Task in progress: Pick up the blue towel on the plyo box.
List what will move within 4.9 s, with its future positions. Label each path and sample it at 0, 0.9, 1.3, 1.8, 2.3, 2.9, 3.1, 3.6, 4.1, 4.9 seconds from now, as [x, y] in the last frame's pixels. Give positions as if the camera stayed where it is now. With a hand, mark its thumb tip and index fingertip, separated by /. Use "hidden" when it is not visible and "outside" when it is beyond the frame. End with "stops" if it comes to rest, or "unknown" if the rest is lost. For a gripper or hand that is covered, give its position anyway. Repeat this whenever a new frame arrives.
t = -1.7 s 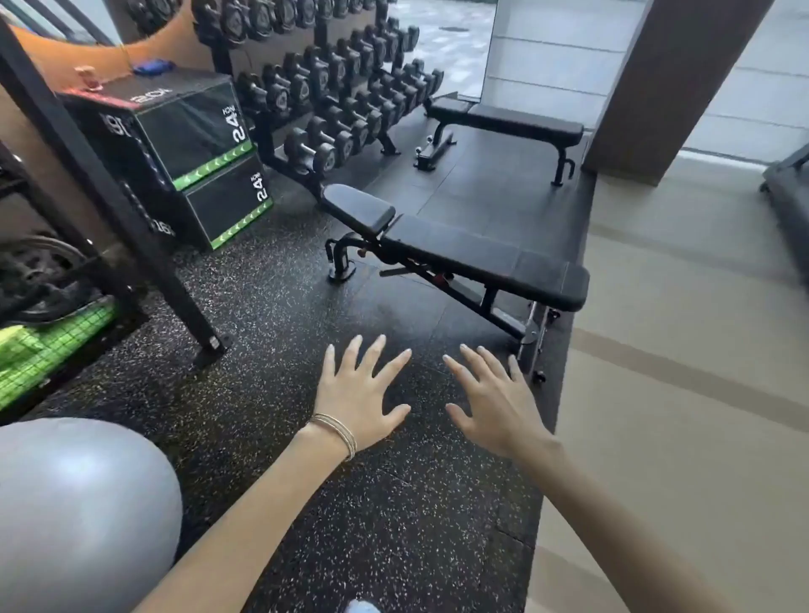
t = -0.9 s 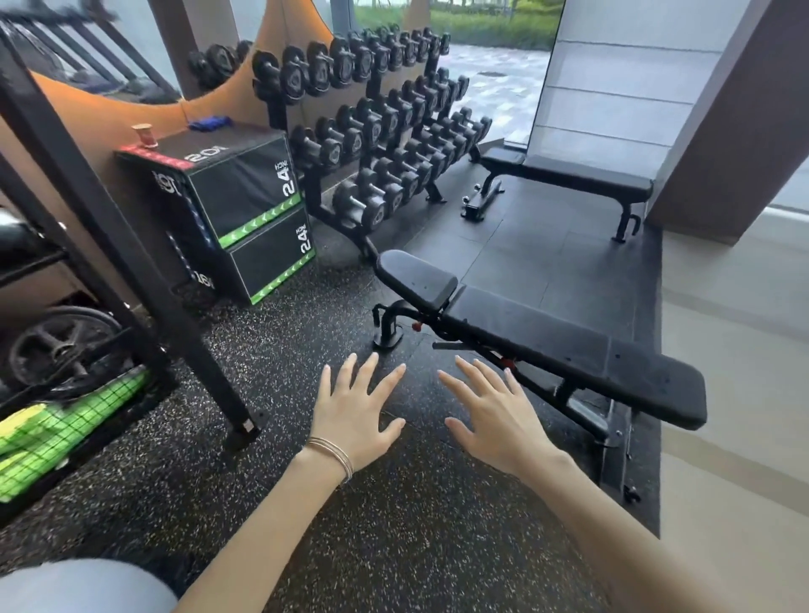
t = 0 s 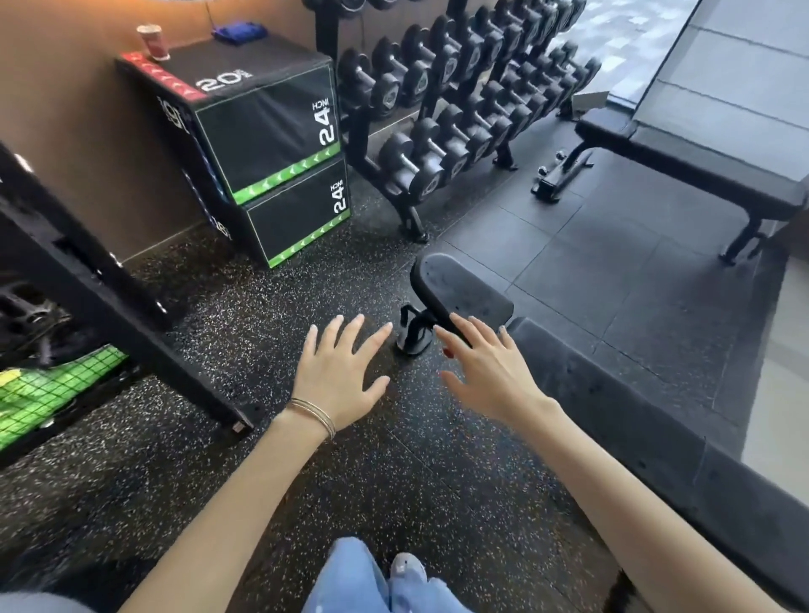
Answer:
blue towel: [239, 32] [239, 32] [239, 32] [239, 32] [239, 32] [239, 32] [239, 32] [239, 32] [241, 29] [265, 54]
left hand: [388, 368]/[387, 314] [304, 194]/[304, 163] [292, 137]/[290, 117] [282, 105]/[278, 89] [271, 68]/[268, 55] [257, 57]/[251, 46] [256, 52]/[248, 42] [249, 43]/[237, 34] [242, 48]/[232, 39] [238, 66]/[239, 55]
right hand: [439, 369]/[437, 320] [338, 194]/[336, 168] [319, 137]/[318, 120] [314, 105]/[312, 91] [294, 66]/[292, 56] [274, 52]/[269, 43] [269, 45]/[262, 37] [249, 32]/[236, 27] [255, 38]/[241, 33] [271, 63]/[262, 55]

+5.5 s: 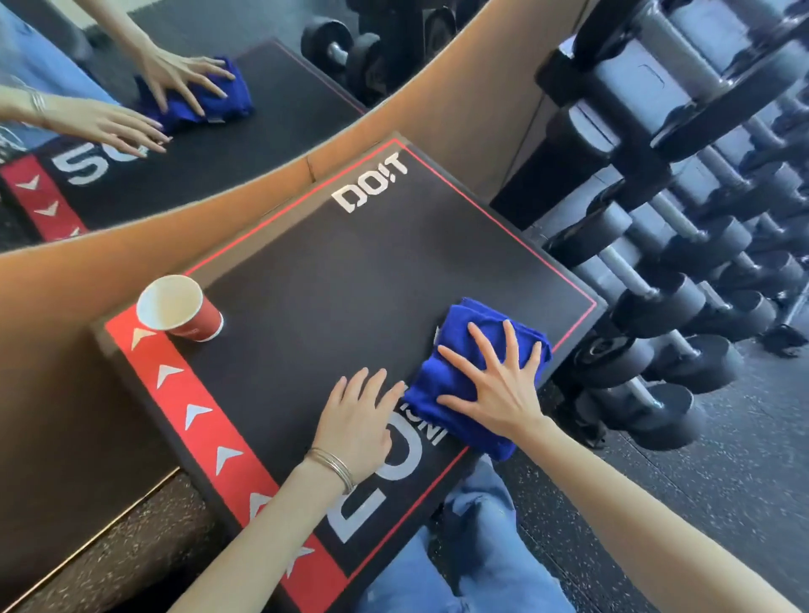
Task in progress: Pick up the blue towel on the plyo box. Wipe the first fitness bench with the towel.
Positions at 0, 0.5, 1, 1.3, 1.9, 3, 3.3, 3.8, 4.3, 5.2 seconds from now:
blue towel: [478, 375] [484, 384] outside outside outside outside outside outside outside outside
left hand: [387, 419]/[402, 371] [410, 422]/[432, 374] [637, 610]/[671, 556] outside outside outside outside outside outside outside
right hand: [439, 395]/[444, 349] [464, 393]/[479, 376] outside outside outside outside outside outside outside outside

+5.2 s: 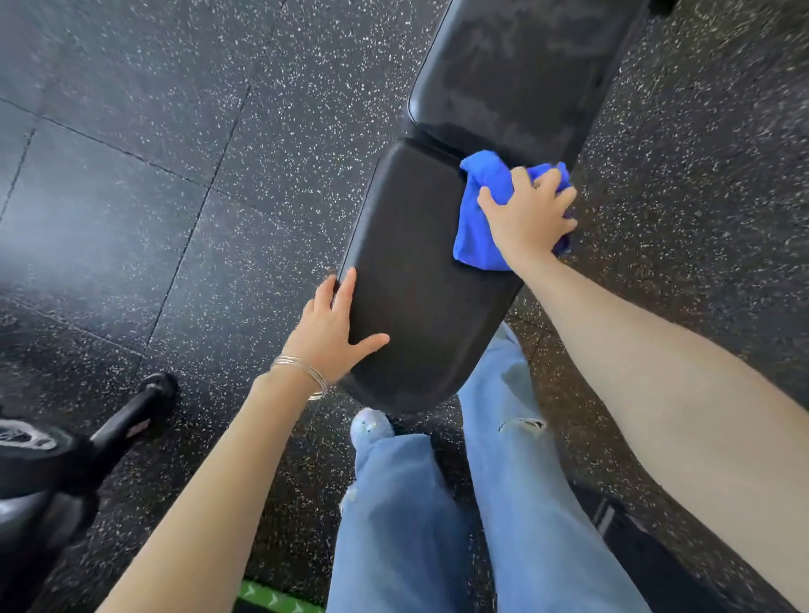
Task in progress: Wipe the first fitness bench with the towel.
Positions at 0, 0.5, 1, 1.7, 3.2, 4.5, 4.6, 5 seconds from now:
blue towel: [503, 210] [439, 338] [388, 289] [349, 300] [511, 236] [527, 137] [510, 130] [435, 67]
left hand: [385, 332]/[348, 265] [361, 418]/[332, 324] [375, 391]/[314, 307] [347, 406]/[290, 333] [392, 312]/[342, 253] [427, 177]/[363, 164] [435, 172]/[364, 162] [428, 170]/[365, 162]
right hand: [488, 191]/[512, 189] [414, 338]/[435, 328] [359, 291]/[375, 271] [326, 318]/[334, 294] [510, 223]/[532, 218] [517, 167]/[518, 131] [490, 157]/[493, 123] [420, 69]/[423, 52]

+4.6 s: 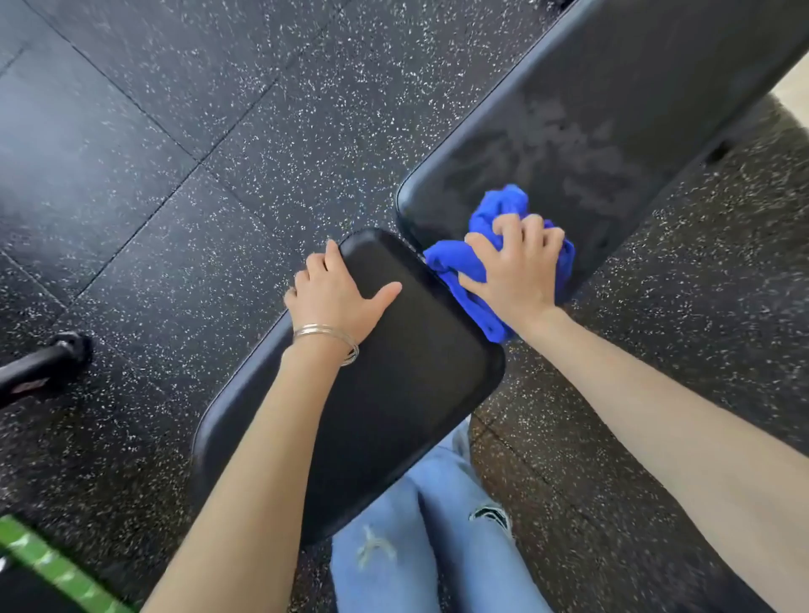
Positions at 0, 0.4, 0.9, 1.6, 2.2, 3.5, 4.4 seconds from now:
blue towel: [497, 259] [440, 165] [435, 186] [522, 230] [547, 281] [547, 102] [652, 67]
left hand: [396, 281]/[327, 239] [389, 276]/[328, 237] [409, 255]/[372, 209] [432, 225]/[406, 165] [443, 230]/[407, 165] [479, 177]/[425, 140] [504, 141]/[454, 110]
right hand: [468, 276]/[482, 246] [421, 162]/[434, 143] [409, 199]/[419, 173] [499, 249]/[502, 212] [528, 293]/[534, 262] [512, 127]/[525, 90] [644, 75]/[664, 42]

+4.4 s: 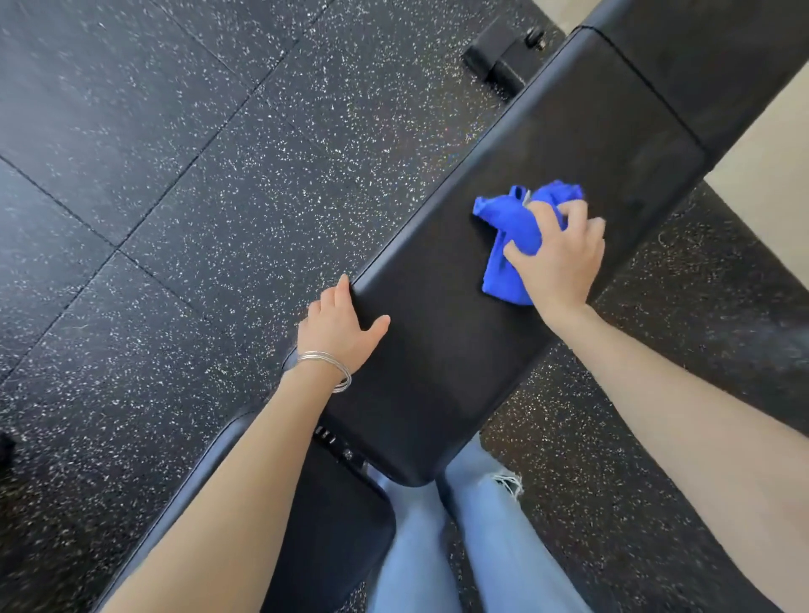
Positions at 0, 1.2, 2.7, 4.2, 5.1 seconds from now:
blue towel: [525, 236] [558, 296] [606, 169] [560, 71] [686, 104]
left hand: [384, 313]/[339, 273] [438, 263]/[396, 212] [475, 205]/[433, 174] [468, 209]/[429, 178] [556, 119]/[507, 85]
right hand: [517, 244]/[534, 213] [550, 305]/[549, 283] [580, 203]/[587, 172] [565, 91]/[555, 59] [680, 108]/[680, 87]

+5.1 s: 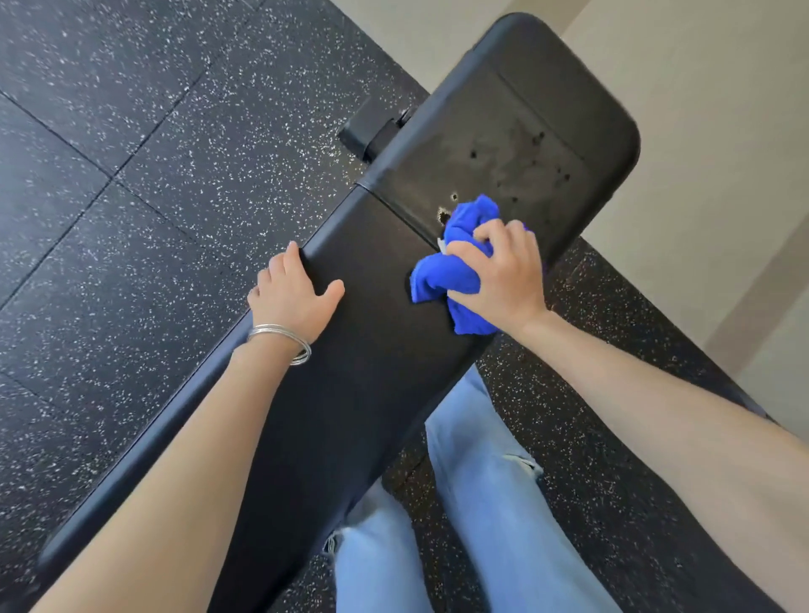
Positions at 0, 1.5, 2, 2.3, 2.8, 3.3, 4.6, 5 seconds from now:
blue towel: [465, 265] [544, 66] [533, 54] [569, 173] [568, 172] [508, 300] [350, 213] [453, 311]
left hand: [336, 279]/[287, 241] [404, 187]/[360, 159] [405, 194]/[368, 151] [399, 193]/[368, 153] [405, 223]/[362, 173] [386, 277]/[351, 223] [259, 353]/[215, 345] [313, 329]/[256, 311]
right hand: [461, 268]/[457, 249] [535, 64]/[549, 36] [527, 50]/[536, 17] [551, 188]/[565, 162] [555, 181]/[575, 153] [501, 319]/[501, 283] [318, 219]/[319, 187] [449, 325]/[434, 312]

